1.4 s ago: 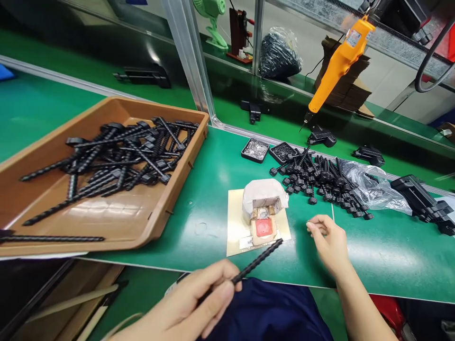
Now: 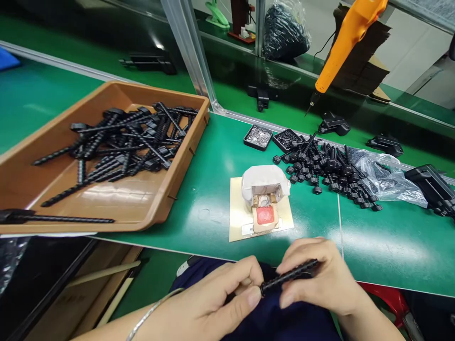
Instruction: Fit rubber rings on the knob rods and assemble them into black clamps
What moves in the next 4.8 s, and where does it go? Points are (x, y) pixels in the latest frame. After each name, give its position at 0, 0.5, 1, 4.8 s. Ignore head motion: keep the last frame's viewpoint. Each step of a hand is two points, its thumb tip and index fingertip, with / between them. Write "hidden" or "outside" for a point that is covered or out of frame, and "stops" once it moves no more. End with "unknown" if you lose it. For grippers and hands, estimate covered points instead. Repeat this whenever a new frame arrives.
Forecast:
black threaded knob rod: (276, 281) (325, 274) (280, 301) hidden
left hand: (261, 289)/(247, 309) (265, 279)/(265, 263) (262, 268)/(268, 251) unknown
right hand: (267, 323)/(267, 281) (269, 287)/(272, 271) (280, 278)/(259, 273) unknown

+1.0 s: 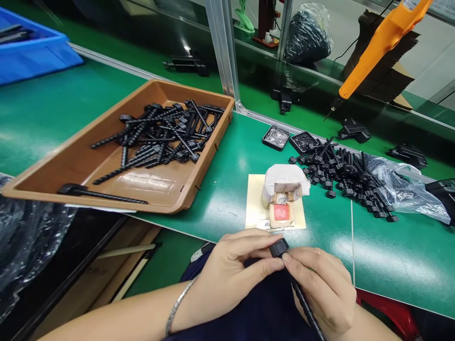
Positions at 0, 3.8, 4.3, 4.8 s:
black threaded knob rod: (299, 293) hidden (291, 314) (291, 299)
black plastic clamp: (409, 155) hidden (249, 300) (257, 292)

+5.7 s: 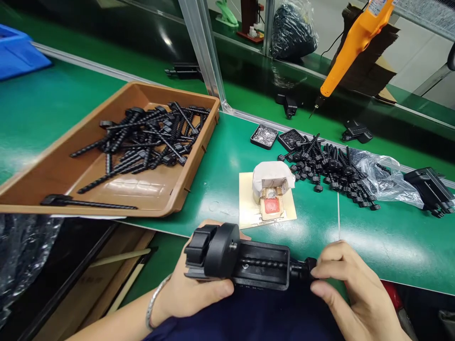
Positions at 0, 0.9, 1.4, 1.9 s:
right hand: (312, 288)/(310, 264) (305, 277)/(298, 267) (300, 278)/(297, 268) (299, 278)/(296, 265)

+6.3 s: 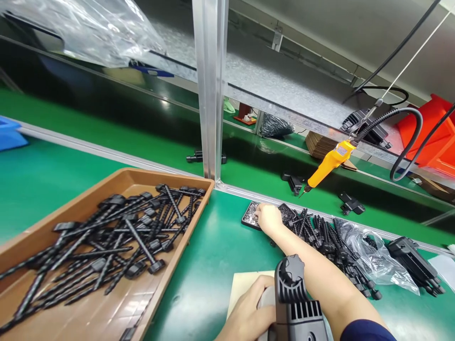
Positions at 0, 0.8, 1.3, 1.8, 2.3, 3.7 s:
black plastic clamp: (297, 308) outside (303, 326) (302, 312) (302, 314) outside
left hand: (281, 326)/(292, 302) outside/(302, 328) outside/(300, 326) outside/(296, 326) outside/(298, 320) outside/(302, 325)
right hand: (252, 211)/(257, 209) outside (292, 216)/(289, 218) (279, 216)/(281, 213) (278, 209)/(281, 205) outside/(323, 340)

